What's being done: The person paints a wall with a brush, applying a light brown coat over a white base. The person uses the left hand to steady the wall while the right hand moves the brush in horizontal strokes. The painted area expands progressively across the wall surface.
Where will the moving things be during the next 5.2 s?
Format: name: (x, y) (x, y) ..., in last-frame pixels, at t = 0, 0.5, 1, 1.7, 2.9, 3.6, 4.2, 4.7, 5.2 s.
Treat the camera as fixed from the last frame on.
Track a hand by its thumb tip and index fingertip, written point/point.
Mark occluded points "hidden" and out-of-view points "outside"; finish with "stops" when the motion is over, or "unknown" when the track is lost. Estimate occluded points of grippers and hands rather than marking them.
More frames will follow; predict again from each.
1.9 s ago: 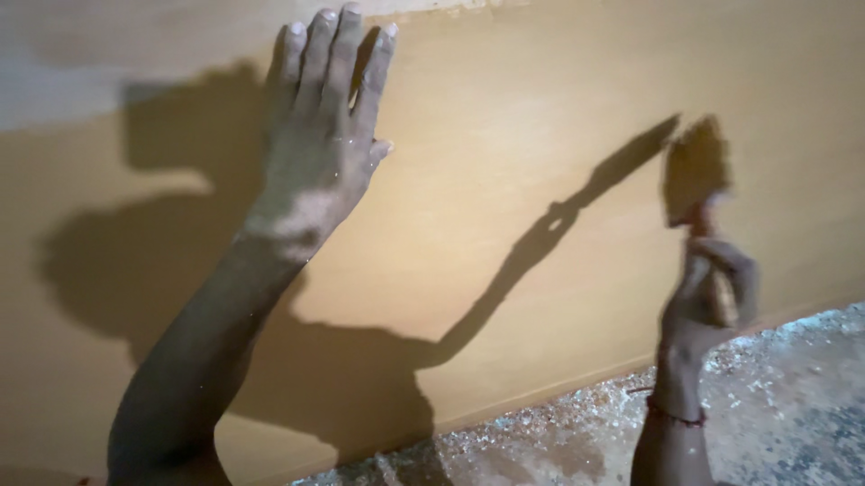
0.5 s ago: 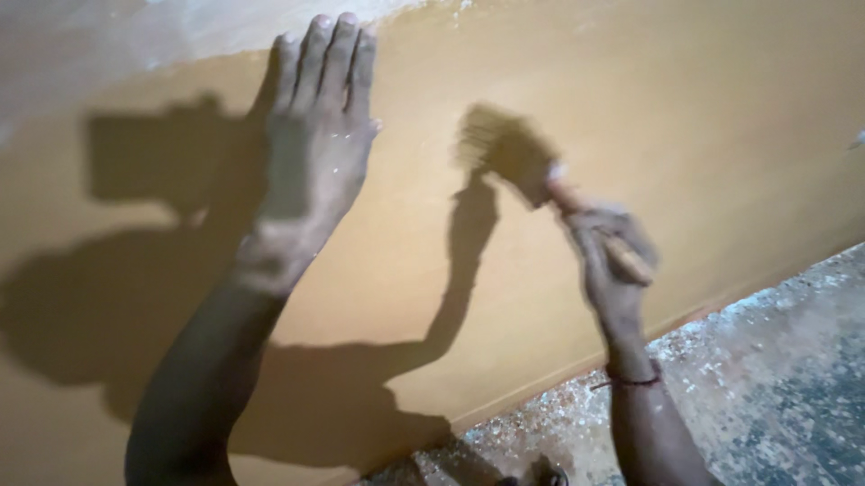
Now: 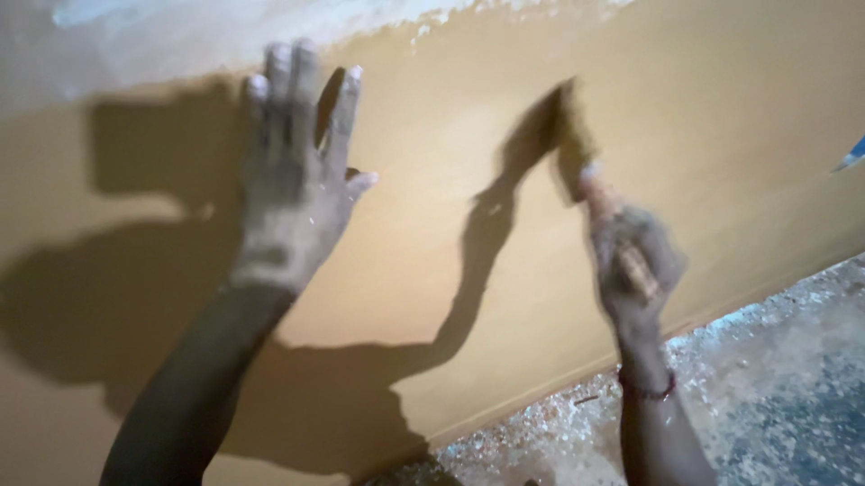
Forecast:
paintbrush with wooden handle: (592, 185) (691, 180) (587, 232) (721, 150) (725, 133) (719, 146) outside (692, 214) outside
left hand: (375, 176)/(349, 66) (407, 178)/(386, 77) (467, 169)/(446, 66) (491, 157)/(463, 55) (518, 135)/(530, 50) (478, 135)/(489, 58) (509, 122)/(534, 49) (615, 77)/outside (603, 77)/outside
right hand: (600, 224)/(610, 230) (699, 214)/(702, 217) (621, 264)/(631, 265) (724, 185)/(728, 189) (753, 164)/(757, 163) (737, 181)/(739, 180) outside (727, 240)/(727, 236) outside

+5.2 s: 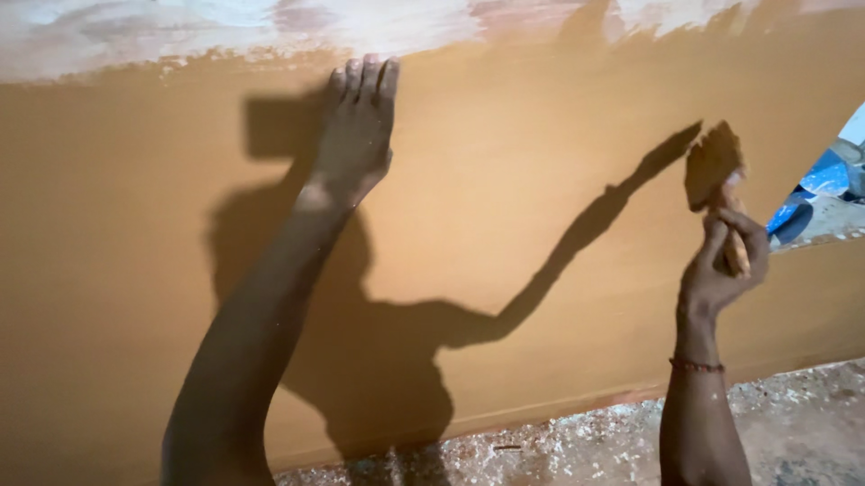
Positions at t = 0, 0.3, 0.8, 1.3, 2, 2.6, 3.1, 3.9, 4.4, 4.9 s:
paintbrush with wooden handle: (723, 194) (554, 203) (821, 178) (635, 198) (843, 154) (792, 187) (734, 198) (839, 223) (622, 251) (649, 232)
left hand: (370, 121)/(388, 58) (379, 99)/(399, 42) (432, 118)/(456, 61) (514, 106)/(532, 50) (508, 114)/(539, 46) (500, 113)/(533, 53) (502, 132)/(534, 56) (501, 127)/(536, 54) (501, 121)/(540, 56) (515, 139)/(546, 56)
right hand: (716, 215)/(715, 217) (585, 237)/(586, 234) (803, 197)/(802, 197) (666, 225)/(667, 225) (829, 174)/(842, 170) (804, 220)/(803, 220) (747, 237)/(748, 235) (829, 240)/(833, 243) (652, 282)/(651, 280) (639, 263)/(643, 263)

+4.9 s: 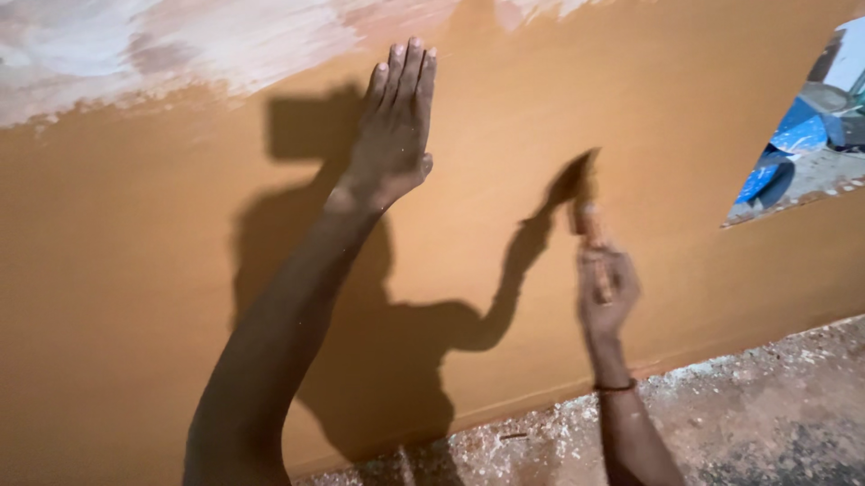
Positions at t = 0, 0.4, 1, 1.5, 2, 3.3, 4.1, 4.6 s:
paintbrush with wooden handle: (591, 224) (491, 245) (357, 285) (476, 218) (312, 230) (401, 221) (475, 243) (319, 285)
left hand: (420, 148)/(426, 58) (312, 166)/(296, 91) (224, 160)/(208, 89) (147, 167)/(121, 100) (109, 160)/(80, 90) (78, 199)/(58, 141) (100, 210)/(64, 151) (135, 218)/(64, 140)
right hand: (584, 258)/(587, 259) (513, 285)/(512, 278) (388, 317)/(387, 316) (469, 250)/(469, 248) (346, 269)/(340, 270) (406, 259)/(399, 259) (467, 281)/(465, 281) (351, 326)/(346, 317)

